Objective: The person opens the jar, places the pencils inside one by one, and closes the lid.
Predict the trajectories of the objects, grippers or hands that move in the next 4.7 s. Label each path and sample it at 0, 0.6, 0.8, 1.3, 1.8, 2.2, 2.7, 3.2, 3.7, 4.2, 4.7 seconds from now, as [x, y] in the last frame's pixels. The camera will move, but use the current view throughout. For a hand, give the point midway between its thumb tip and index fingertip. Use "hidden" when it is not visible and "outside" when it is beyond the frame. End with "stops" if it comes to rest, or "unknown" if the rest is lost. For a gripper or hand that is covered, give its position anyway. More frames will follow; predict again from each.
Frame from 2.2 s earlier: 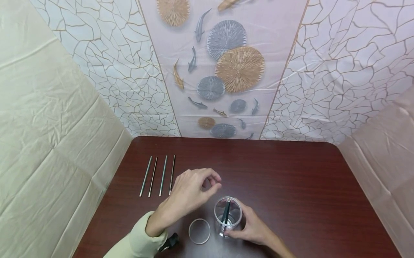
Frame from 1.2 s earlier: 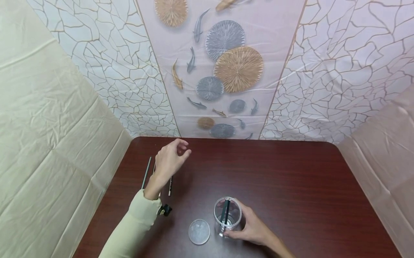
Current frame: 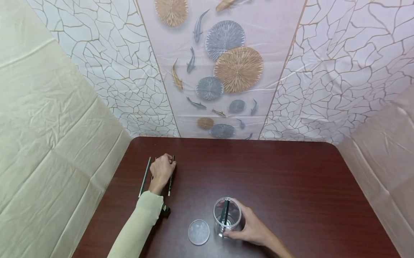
black pencil: [171, 176] [170, 176] [170, 176] [171, 169] [175, 162] [178, 159] [183, 157] [187, 156] [191, 157] [196, 161] [203, 165]
left hand: [178, 159] [177, 162] [177, 162] [177, 154] [181, 146] [184, 142] [189, 141] [193, 140] [196, 141] [201, 144] [207, 148]

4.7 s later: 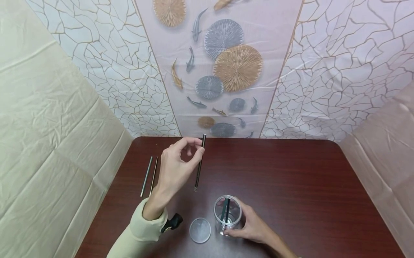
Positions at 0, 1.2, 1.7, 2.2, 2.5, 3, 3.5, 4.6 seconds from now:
clear plastic jar: [228, 215] [228, 215] [228, 215] [228, 215] [228, 215] [228, 215] [228, 211] [227, 205]
black pencil: [201, 163] [217, 175] [224, 182] [225, 188] [225, 192] [224, 196] [221, 205] hidden
left hand: [206, 147] [222, 161] [229, 169] [230, 176] [229, 179] [227, 183] [222, 174] [197, 145]
right hand: [227, 214] [226, 215] [226, 214] [226, 214] [226, 214] [226, 214] [226, 210] [225, 204]

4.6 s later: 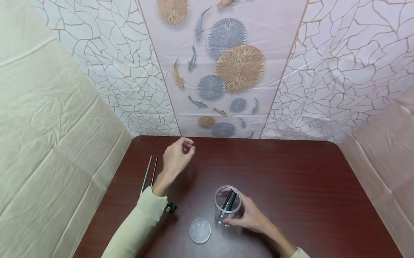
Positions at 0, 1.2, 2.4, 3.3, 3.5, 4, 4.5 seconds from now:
green pencil: hidden [164, 175] [191, 148] [214, 159] [219, 164] [224, 174] [227, 185]
left hand: [197, 145] [168, 158] [194, 121] [215, 135] [221, 140] [230, 155] [234, 168]

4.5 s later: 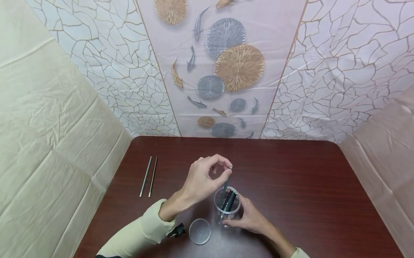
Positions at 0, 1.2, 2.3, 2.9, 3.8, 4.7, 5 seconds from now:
green pencil: [226, 186] [225, 198] stops
black pencil: [153, 177] [153, 177] hidden hidden hidden [177, 153] [188, 150]
left hand: [234, 169] [211, 144] [162, 154] [160, 154] [160, 157] [181, 129] [189, 123]

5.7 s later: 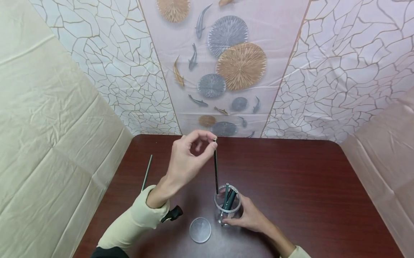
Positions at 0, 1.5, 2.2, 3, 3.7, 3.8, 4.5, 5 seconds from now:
black pencil: [216, 168] [227, 197] hidden hidden hidden hidden hidden hidden
green pencil: [146, 175] [146, 175] [146, 175] [146, 175] [147, 175] [147, 175] [153, 163] [160, 156]
left hand: [219, 142] [228, 170] [184, 140] [157, 150] [155, 159] [155, 159] [160, 144] [168, 136]

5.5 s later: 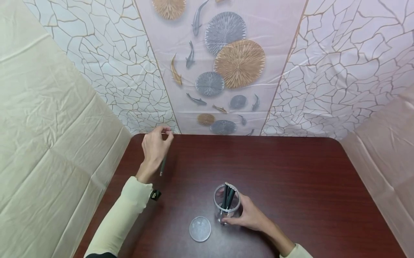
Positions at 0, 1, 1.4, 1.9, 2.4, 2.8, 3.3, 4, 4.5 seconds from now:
green pencil: [166, 153] [183, 153] [190, 155] [196, 157] [206, 163] [214, 167] [215, 171] [224, 188] [223, 198]
left hand: [175, 131] [193, 130] [199, 133] [204, 136] [211, 141] [215, 146] [216, 148] [226, 168] [224, 171]

